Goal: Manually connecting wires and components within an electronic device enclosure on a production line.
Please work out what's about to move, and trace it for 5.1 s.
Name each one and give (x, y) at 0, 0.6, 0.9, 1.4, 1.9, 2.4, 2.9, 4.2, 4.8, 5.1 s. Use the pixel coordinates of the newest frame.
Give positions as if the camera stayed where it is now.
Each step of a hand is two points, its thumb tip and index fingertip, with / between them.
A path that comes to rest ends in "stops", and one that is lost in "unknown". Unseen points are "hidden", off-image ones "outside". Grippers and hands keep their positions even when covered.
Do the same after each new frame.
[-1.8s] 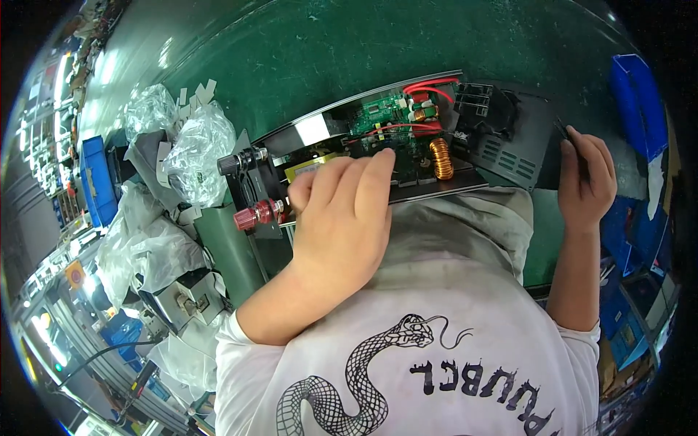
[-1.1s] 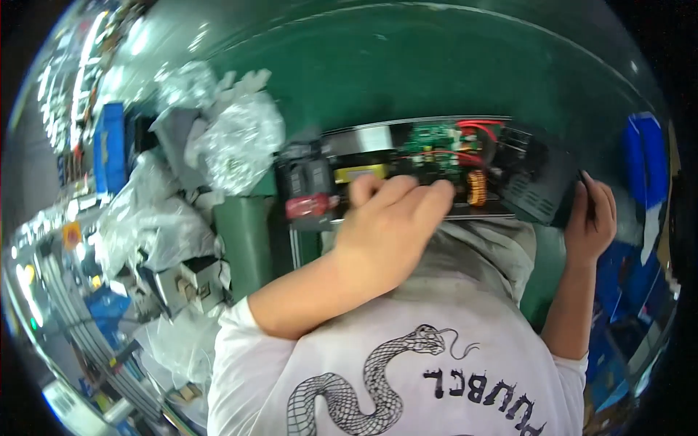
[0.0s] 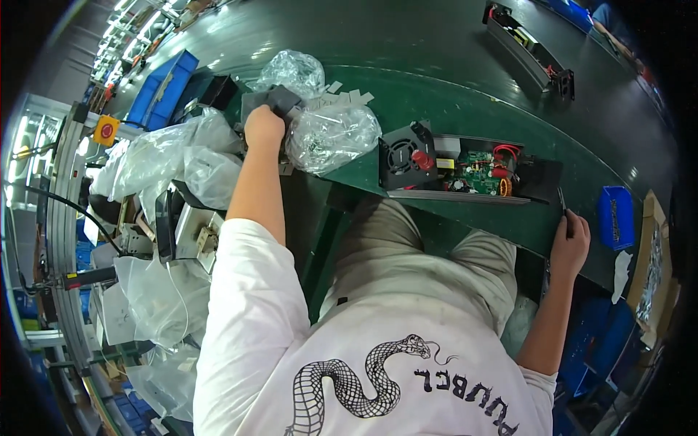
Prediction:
open black inverter enclosure with circuit board: (464, 169) (464, 169) (464, 169) (464, 169) (464, 169) (464, 169) (464, 169) (459, 169) (488, 113) (505, 45)
gray insulating sheet: (275, 104) (270, 109) (261, 120) stops
tiny metal fastener: hidden hidden hidden hidden hidden (425, 247) (434, 213) hidden hidden hidden
left hand: (269, 118)/(268, 117) (264, 120)/(266, 116) (301, 136)/(294, 126) (313, 155)/(310, 151) (310, 153)/(307, 151) (410, 239)/(418, 243) (403, 234)/(404, 223) (386, 238)/(390, 230) (367, 220)/(369, 215) (390, 178)/(395, 171)
right hand: (567, 219)/(569, 211) (566, 217)/(570, 210) (566, 220)/(569, 211) (566, 219)/(568, 213) (570, 223)/(572, 216) (426, 261)/(431, 243) (435, 221)/(438, 216) (447, 205)/(450, 192) (460, 145)/(461, 135) (484, 65)/(479, 51)

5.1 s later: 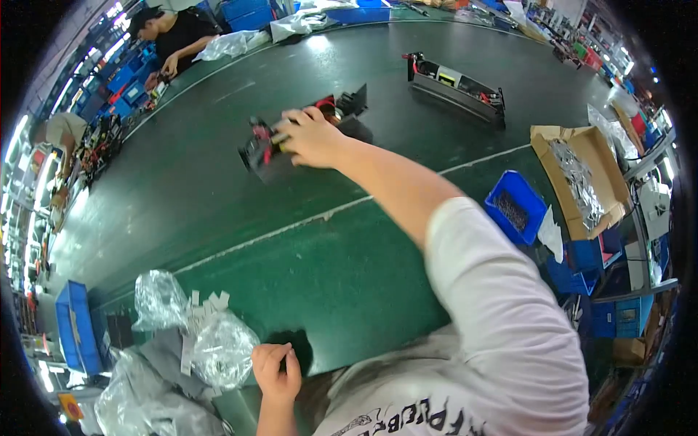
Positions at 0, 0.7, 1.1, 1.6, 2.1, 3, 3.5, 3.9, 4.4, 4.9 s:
open black inverter enclosure with circuit board: (303, 133) (303, 68) (303, 68) hidden hidden hidden hidden hidden hidden hidden
open black inverter enclosure with circuit board: (456, 89) (460, 83) (421, 124) (352, 345) (368, 347) (356, 347) (353, 345) (358, 339) stops
left hand: (287, 354)/(286, 350) (293, 347)/(272, 333) (309, 341)/(293, 329) (326, 391)/(262, 332) (337, 400)/(303, 359) (306, 404)/(266, 363) (307, 407)/(265, 359) (299, 392)/(228, 345) (284, 383)/(230, 334) (320, 385)/(261, 340)
right hand: (298, 166)/(285, 155) (450, 97)/(460, 88) (424, 155)/(442, 140) (380, 364)/(390, 352) (399, 359)/(398, 355) (399, 355)/(383, 336) (445, 359)/(420, 332) (484, 287)/(479, 265) (530, 193)/(529, 180) (533, 189)/(533, 178)

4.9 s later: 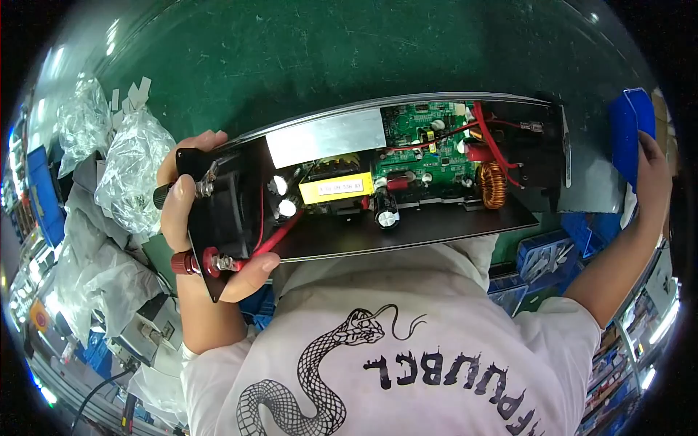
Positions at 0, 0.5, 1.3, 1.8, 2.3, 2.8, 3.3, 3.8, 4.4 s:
open black inverter enclosure with circuit board: (376, 180) (382, 183) (408, 173) (395, 183) (387, 186) (394, 184) (373, 207) (386, 186) (367, 182)
small silver screw: hidden hidden hidden hidden hidden (566, 218) (557, 222) (557, 193) (575, 224)
left hand: (273, 263)/(158, 171) (278, 250)/(230, 171) (268, 245)/(278, 159) (260, 247)/(282, 152) (277, 238)/(299, 148) (311, 266)/(330, 201) (267, 367)/(119, 206) (305, 226)/(316, 180) (315, 221)/(321, 188)
right hand: (640, 140)/(642, 130) (651, 158)/(652, 153) (637, 133)/(637, 118) (652, 123)/(643, 116) unknown

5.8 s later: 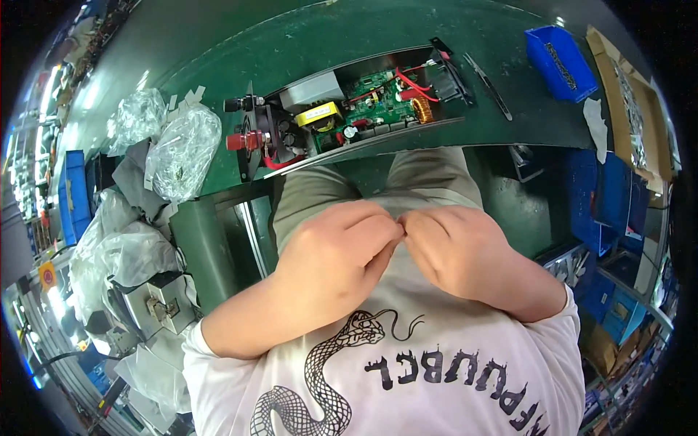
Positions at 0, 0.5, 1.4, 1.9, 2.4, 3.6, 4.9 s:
open black inverter enclosure with circuit board: (349, 112) (349, 112) (348, 117) (348, 115) (349, 111) (349, 111) (346, 95)
left hand: (383, 243)/(396, 234) (371, 220)/(379, 205) (372, 169)/(375, 160) (373, 169)/(371, 168) (371, 171)/(372, 163) (370, 154)/(375, 137) (364, 171)/(370, 150)
right hand: (415, 242)/(412, 230) (428, 178)/(426, 166) (417, 149)/(410, 136) (417, 151)/(408, 138) (416, 150)/(409, 137) (418, 148)/(414, 139) (418, 155)/(439, 137)

